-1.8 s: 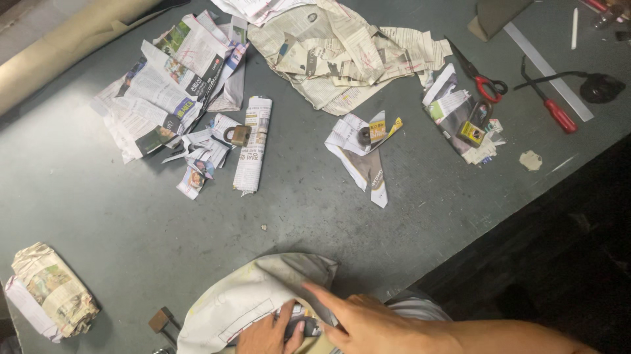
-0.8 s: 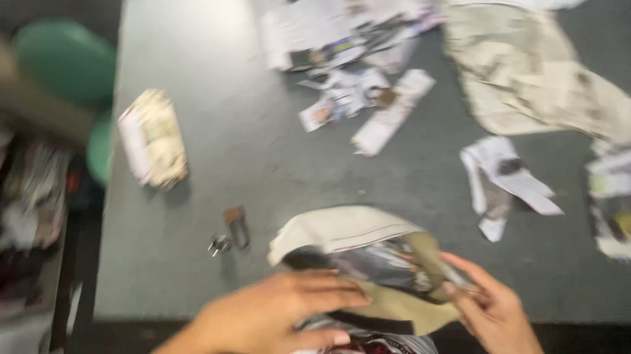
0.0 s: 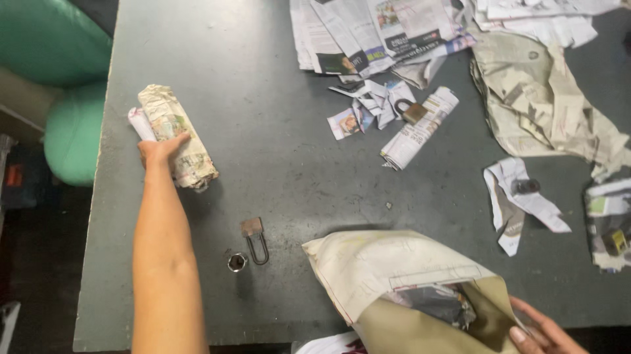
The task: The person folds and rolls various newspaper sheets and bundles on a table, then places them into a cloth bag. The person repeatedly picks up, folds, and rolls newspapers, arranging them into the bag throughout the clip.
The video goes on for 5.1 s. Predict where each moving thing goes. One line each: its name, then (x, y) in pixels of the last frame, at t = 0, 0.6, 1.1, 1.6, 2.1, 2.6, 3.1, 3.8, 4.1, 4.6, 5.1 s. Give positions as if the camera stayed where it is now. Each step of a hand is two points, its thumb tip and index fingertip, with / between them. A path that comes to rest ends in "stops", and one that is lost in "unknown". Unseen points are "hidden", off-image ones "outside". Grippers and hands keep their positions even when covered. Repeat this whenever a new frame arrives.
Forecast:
cream cloth bag: (414, 290) (499, 352) (499, 352) (513, 309) (463, 345) (435, 323) (434, 315) (455, 311) (445, 314) (451, 316) (456, 332)
thick yellowed newspaper bundle: (175, 138) (371, 175) (486, 283) (400, 313) (369, 291) (373, 274) (372, 268) (408, 273) (398, 277) (405, 275) (426, 300)
left hand: (186, 136)/(144, 146) (387, 231)/(368, 184) outside/(459, 304) (377, 313)/(383, 271) (356, 322)/(379, 262) (341, 322)/(340, 276) (347, 325)/(353, 299) (417, 320)/(462, 305) (435, 317)/(447, 291) (455, 332)/(450, 297) (421, 349)/(429, 334)
right hand: (516, 330)/(516, 305) (524, 331)/(611, 241) (499, 314)/(483, 266) outside/(497, 310) (403, 333)/(390, 276) (390, 308)/(383, 245) (392, 296)/(386, 243) (488, 296)/(494, 273) (489, 313)/(483, 300) (486, 310)/(483, 286) (495, 309)/(479, 296)

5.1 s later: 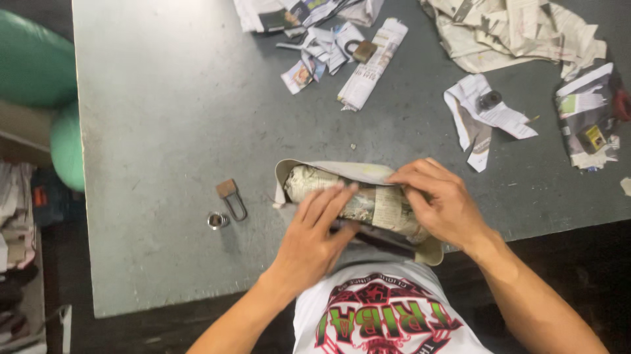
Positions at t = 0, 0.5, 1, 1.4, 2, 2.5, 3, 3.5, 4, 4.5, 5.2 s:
cream cloth bag: (357, 206) (346, 200) (347, 194) (317, 174) (130, 89) (124, 112) stops
thick yellowed newspaper bundle: (355, 202) (379, 212) hidden hidden hidden hidden hidden hidden hidden hidden hidden
rusty long-shackle padlock: (231, 196) (231, 196) (231, 196) (231, 196) (231, 196) (231, 196) (233, 159) (227, 74) (220, 74) stops
shiny metal socket: (217, 220) (217, 220) (217, 220) (217, 220) (217, 220) (211, 217) (219, 171) (212, 81) (205, 79) stops
left hand: (348, 238)/(352, 225) (344, 213)/(339, 204) (343, 212)/(345, 206) (268, 155)/(266, 150) (150, 114)/(145, 114) (230, 205)/(199, 198) (248, 164)/(226, 155) (235, 83)/(220, 69) (269, 156)/(247, 141) unknown
right hand: (409, 190)/(390, 180) (409, 208)/(388, 198) (385, 241)/(372, 208) (417, 203)/(406, 182) (395, 232)/(390, 218) (388, 232)/(384, 220) (381, 228)/(377, 214) (425, 238)/(422, 228) (460, 208)/(452, 198) (510, 170)/(506, 157) (511, 167)/(507, 155)

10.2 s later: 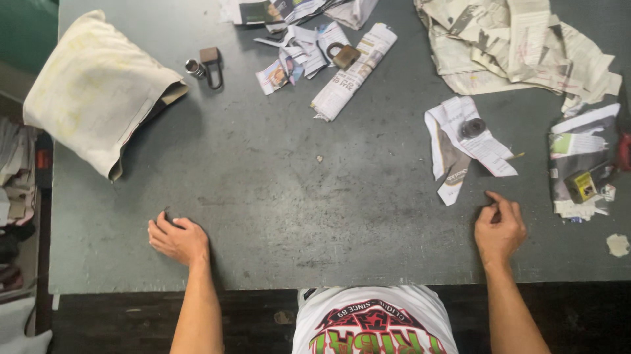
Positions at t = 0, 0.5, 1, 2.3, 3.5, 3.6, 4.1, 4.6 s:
brass padlock: (344, 56) (344, 56) (339, 53) (402, 96) stops
white rolled newspaper: (354, 73) (354, 73) (350, 72) (351, 171) (361, 189) (362, 188) (365, 189) (356, 190)
left hand: (175, 221)/(161, 215) (177, 220)/(161, 214) (176, 219)/(159, 214) (305, 191)/(291, 175) (377, 216)/(350, 202) (383, 218)/(350, 202) (371, 219)/(348, 205) (344, 210)/(341, 198)
right hand: (494, 207)/(489, 195) (405, 166)/(399, 156) (329, 61)/(346, 35) (360, 180)/(367, 159) (394, 210)/(392, 194) (398, 208)/(396, 192) (408, 177)/(415, 172) (395, 195)/(410, 176)

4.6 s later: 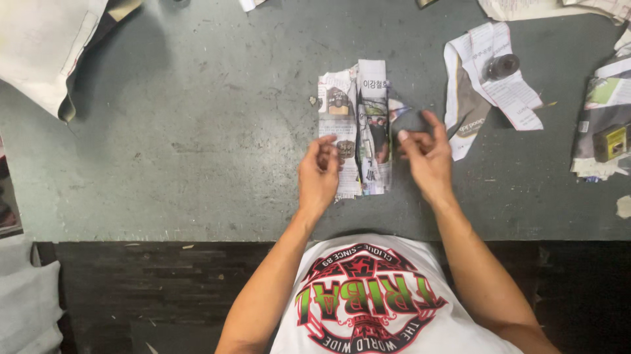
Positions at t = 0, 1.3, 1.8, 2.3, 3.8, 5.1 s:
white rolled newspaper: (355, 130) (358, 132) (348, 134) (347, 134) (367, 134) (350, 185)
left hand: (340, 154)/(337, 140) (306, 169)/(298, 159) (287, 170)/(277, 156) (293, 176)/(259, 139) (351, 165)/(332, 131) (352, 162)/(344, 155)
right hand: (402, 137)/(422, 113) (404, 147)/(403, 134) (407, 144)/(405, 133) (406, 145)/(407, 132) (392, 161)/(398, 139) (366, 190)/(358, 172)

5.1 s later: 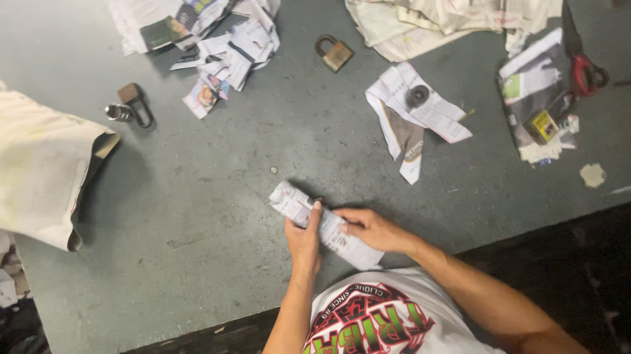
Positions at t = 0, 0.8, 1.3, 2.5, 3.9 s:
white rolled newspaper: (325, 226) (324, 215) (317, 218) stops
padlock with yellow label: (544, 124) (544, 124) (544, 124) (601, 124) (602, 131)
dark folded newspaper with green patch: (533, 98) (533, 98) (533, 98) (533, 98) (518, 103)
left hand: (317, 207)/(310, 202) (334, 213)/(329, 204) (325, 213)/(318, 205) stops
right hand: (341, 225)/(330, 211) (342, 220)/(335, 220) (395, 196)/(390, 188) (585, 124)/(599, 114) (520, 102)/(553, 82)

